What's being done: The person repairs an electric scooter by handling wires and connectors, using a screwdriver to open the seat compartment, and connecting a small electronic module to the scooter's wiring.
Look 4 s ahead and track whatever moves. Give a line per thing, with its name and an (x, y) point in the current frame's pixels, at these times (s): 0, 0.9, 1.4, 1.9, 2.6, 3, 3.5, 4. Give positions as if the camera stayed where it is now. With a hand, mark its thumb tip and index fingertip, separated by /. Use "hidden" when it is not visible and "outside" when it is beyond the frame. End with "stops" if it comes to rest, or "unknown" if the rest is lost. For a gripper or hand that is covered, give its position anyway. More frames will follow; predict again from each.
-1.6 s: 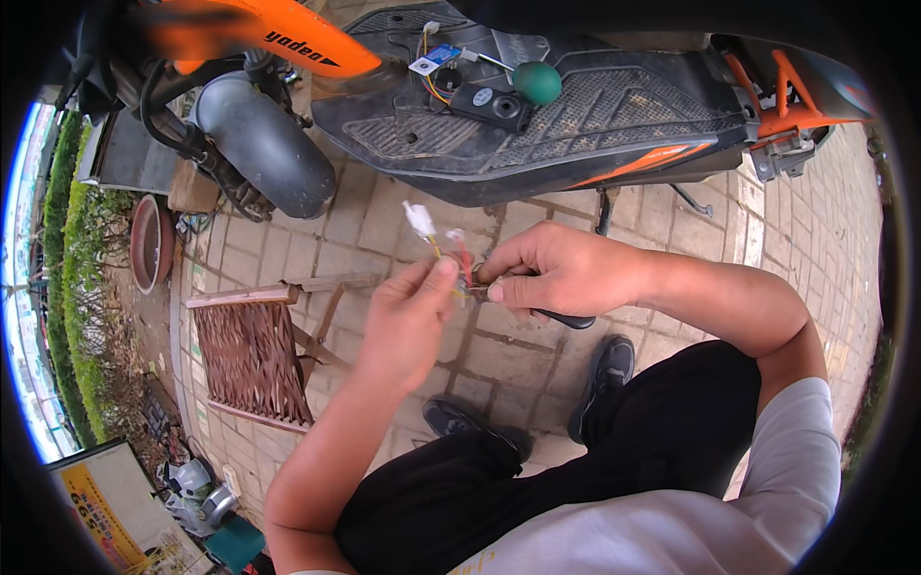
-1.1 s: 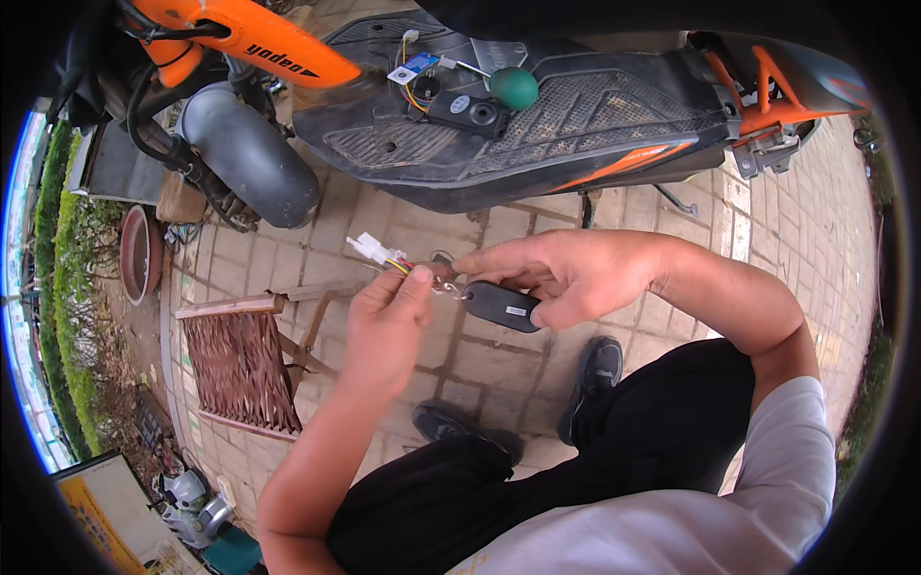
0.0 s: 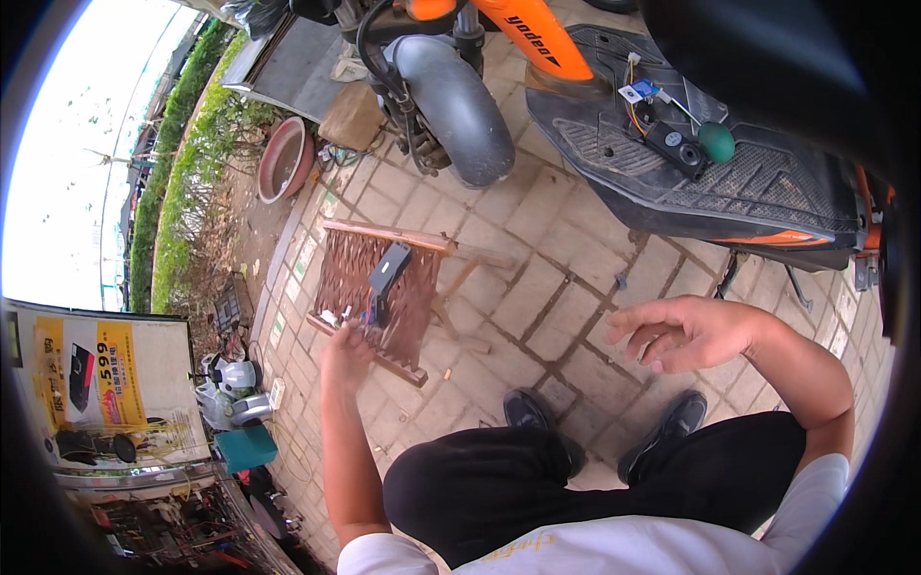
black electronic module with colored wires and white connectors: (676, 149) (676, 149) (676, 149) (677, 155) (523, 76) (506, 133) (507, 177) (503, 245)
black key fob with key ring and blue-white tag: (643, 114) (643, 114) (643, 114) (643, 114) (631, 187) (593, 244) (628, 299) (676, 327)
left hand: (343, 320)/(356, 324) (665, 256)/(658, 204) (633, 168)/(631, 144) (644, 169)/(660, 129) (487, 100)/(537, 95) (468, 164)/(520, 143) (458, 204)/(528, 184) (472, 258)/(503, 243)
right hand: (657, 367)/(609, 321) (688, 234)/(664, 258) (759, 170)/(765, 167) (738, 169)/(743, 160) (694, 164)/(688, 129) (702, 159)/(700, 129) (618, 333)/(606, 253) (647, 314)/(629, 306)

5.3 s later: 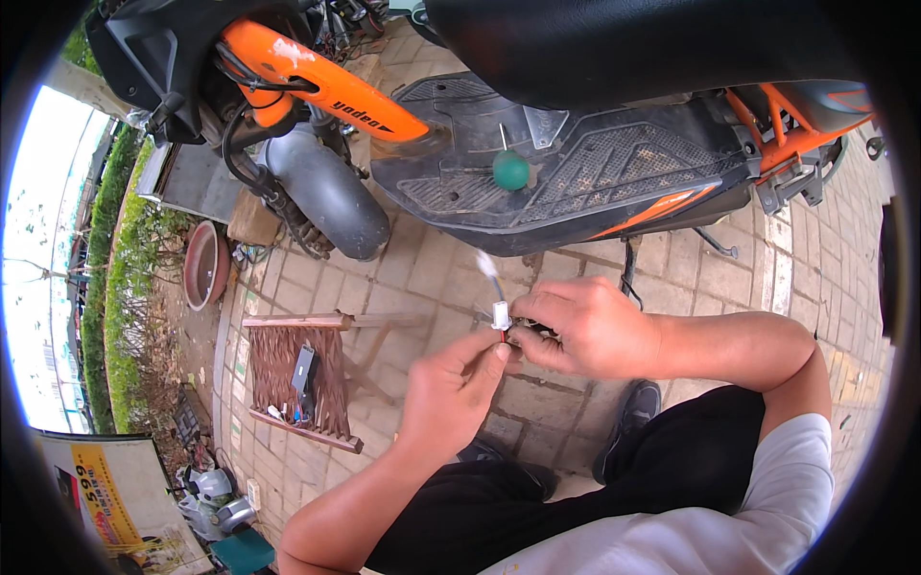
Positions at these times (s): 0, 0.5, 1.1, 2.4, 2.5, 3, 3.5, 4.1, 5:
black wired module with attached key fob and blue tag: (304, 374) (304, 374) (304, 374) (304, 374) (304, 374) (324, 368) (314, 373) (314, 381) (297, 376)
black electronic module with colored wires and white connectors: (512, 355) (522, 365) (501, 344) (443, 357) (437, 361) (460, 370) (468, 367) (469, 370) (462, 358)
black key fob with key ring and blue-white tag: (544, 331) (546, 332) (560, 284) (486, 354) (484, 355) (497, 359) (502, 356) (504, 362) (495, 348)
left hand: (502, 353)/(503, 340) (494, 344)/(497, 309) (491, 333)/(499, 311) (441, 356)/(443, 338) (435, 359)/(432, 337) (311, 414)/(308, 409) (282, 418)/(285, 417) (277, 424)/(271, 420) (393, 404)/(392, 380)
right hand: (524, 339)/(521, 315) (523, 343)/(507, 327) (527, 317)/(528, 292) (473, 379)/(481, 367) (473, 379)/(481, 367) (490, 381)/(490, 375) (496, 380)/(497, 371) (498, 385)/(497, 379) (482, 378)/(472, 371)

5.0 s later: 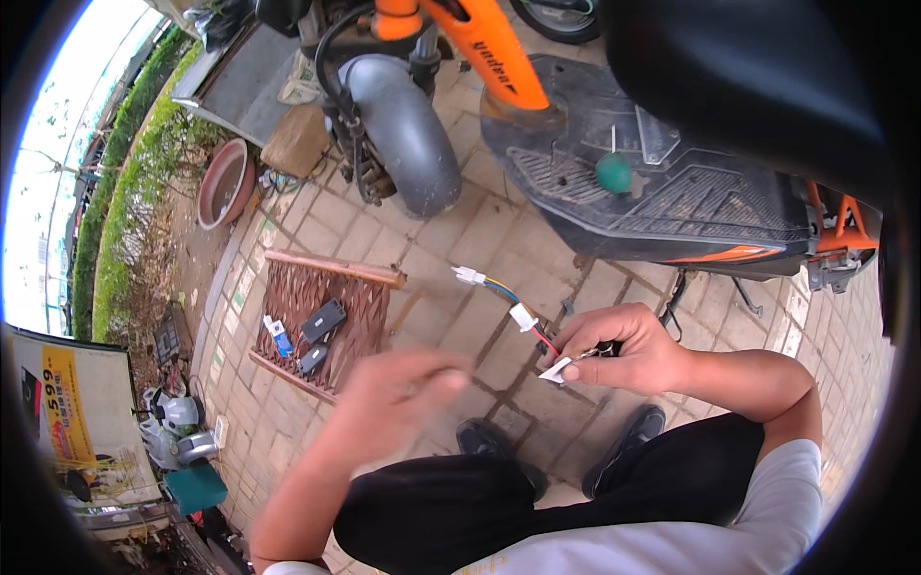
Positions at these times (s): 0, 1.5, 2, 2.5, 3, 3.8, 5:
black electronic module with colored wires and white connectors: (554, 352) (587, 359) (600, 360) (616, 361) (624, 349) (569, 351) (340, 387)
black key fob with key ring and blue-white tag: (606, 349) (735, 191) (741, 185) (741, 185) (741, 185) hidden hidden
left hand: (457, 386)/(456, 358) (554, 373)/(560, 340) (565, 363)/(574, 337) (527, 353)/(539, 333) (535, 318)/(542, 313) (577, 345)/(576, 341) (329, 367)/(347, 370)
right hand: (568, 376)/(557, 366) (727, 204)/(737, 177) (647, 325)/(652, 298) (583, 373)/(584, 360) (602, 367)/(603, 351) (579, 344)/(566, 334) (276, 305)/(294, 290)

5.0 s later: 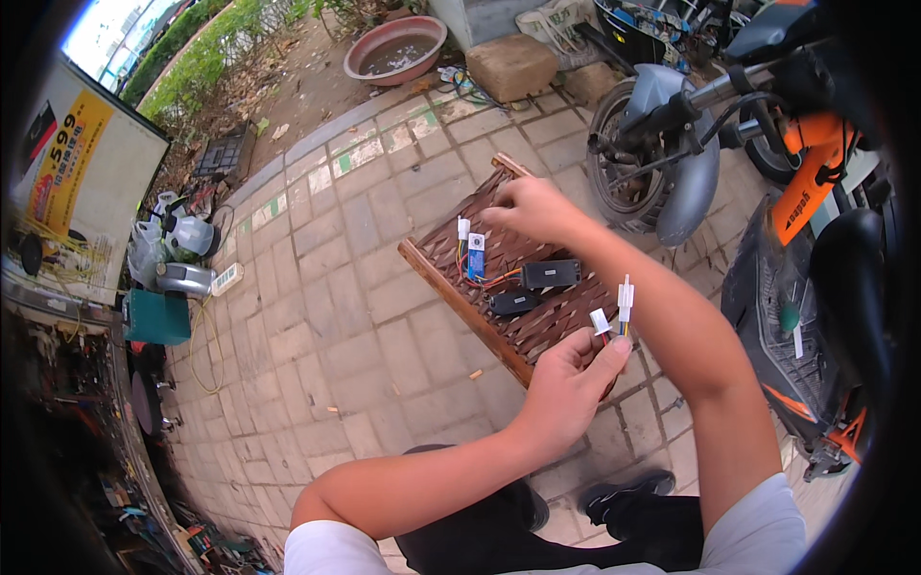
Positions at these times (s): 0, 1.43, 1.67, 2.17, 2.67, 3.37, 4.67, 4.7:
black wired module with attached key fob and blue tag: (544, 277) (580, 293) (579, 294) (582, 295) (588, 298) (574, 295) hidden hidden
black electronic module with colored wires and white connectors: (607, 367) (559, 415) (557, 417) (556, 421) (556, 427) (553, 418) hidden hidden
left hand: (617, 343)/(623, 354) (539, 360)/(539, 343) (530, 365)/(530, 353) (526, 372)/(524, 358) (528, 374)/(525, 361) (521, 369)/(526, 362) unknown
right hand: (489, 217)/(506, 213) (557, 228)/(545, 223) (553, 227)/(541, 223) (552, 226)/(541, 224) (554, 230)/(540, 226) (534, 220)/(524, 215) unknown

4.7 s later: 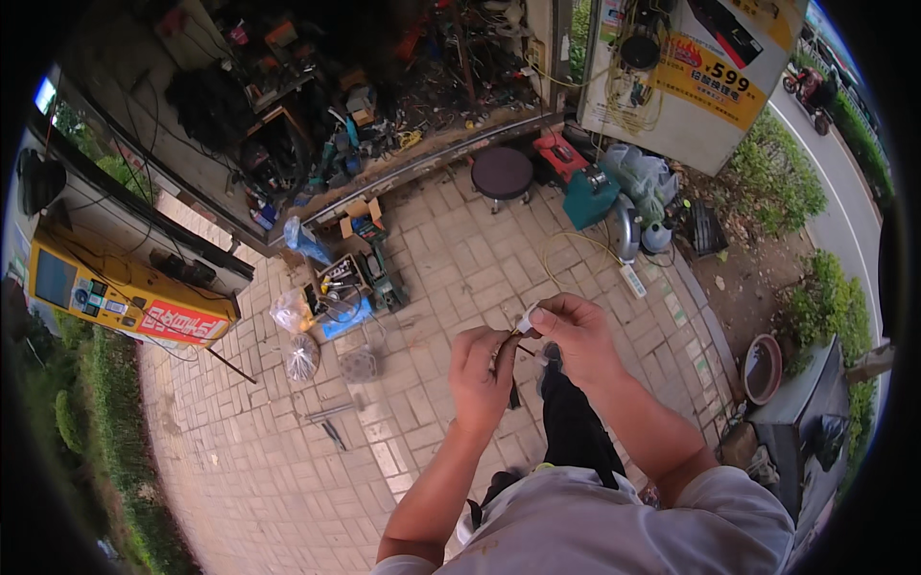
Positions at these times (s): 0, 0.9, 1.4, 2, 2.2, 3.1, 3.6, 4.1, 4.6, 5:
black electronic module with colored wires and white connectors: (512, 391) (412, 95) (363, 83) (342, 79) (342, 76) (350, 65) (342, 77) (328, 146) (351, 252) (351, 460)
thin black looped metal pick tool: hidden hidden hidden hidden hidden hidden (346, 71) (328, 135) (292, 260) (256, 402)
left hand: (511, 347)/(504, 338) (401, 91)/(400, 94) (369, 81)/(369, 82) (350, 79)/(348, 78) (348, 74)/(346, 75) (350, 65)/(347, 65) (339, 82)/(333, 84) (332, 144)/(330, 151) (335, 282)/(324, 290) (349, 431)/(347, 446)
right hand: (535, 320)/(533, 319) (403, 76)/(409, 70) (442, 28)/(445, 32) (462, 37)/(468, 42) (472, 46)/(478, 50) (460, 45)/(463, 53) (343, 72)/(336, 79) (332, 138)/(331, 140) (285, 258)/(295, 273) (235, 395)/(251, 404)

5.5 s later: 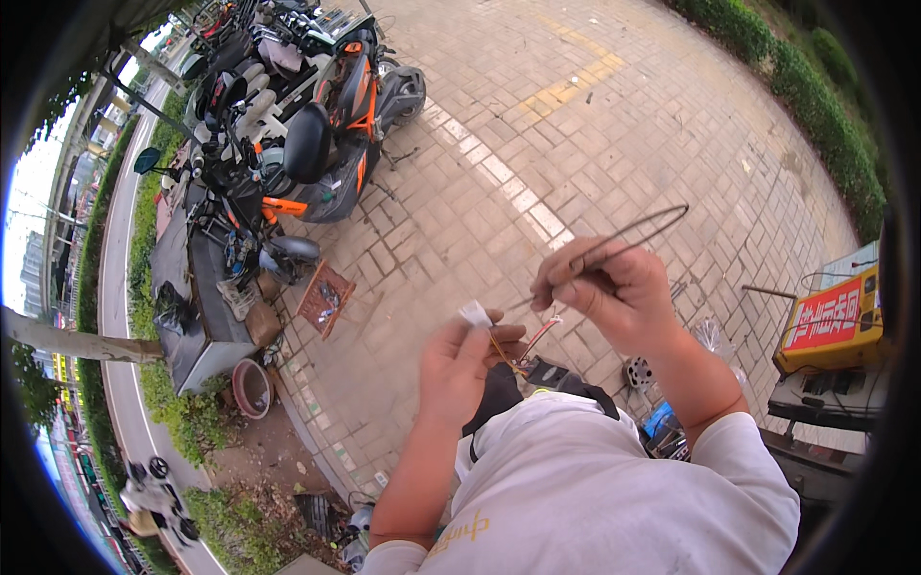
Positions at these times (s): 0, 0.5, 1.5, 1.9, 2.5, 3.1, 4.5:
black electronic module with colored wires and white connectors: (541, 372) (358, 213) (323, 97) (309, 94) (290, 114) (286, 130) (305, 106)
thin black looped metal pick tool: (612, 247) (417, 171) (374, 43) (346, 34) (299, 50) (279, 78) (285, 82)
left hand: (480, 329)/(495, 314) (380, 235)/(375, 208) (336, 103)/(331, 86) (315, 96)/(309, 86) (299, 122)/(294, 104) (291, 135)/(286, 121) (292, 106)/(294, 107)
right hand: (561, 285)/(561, 285) (369, 206)/(358, 190) (346, 64)/(341, 57) (314, 61)/(314, 52) (282, 83)/(278, 72) (268, 101)/(267, 93) (281, 84)/(288, 87)

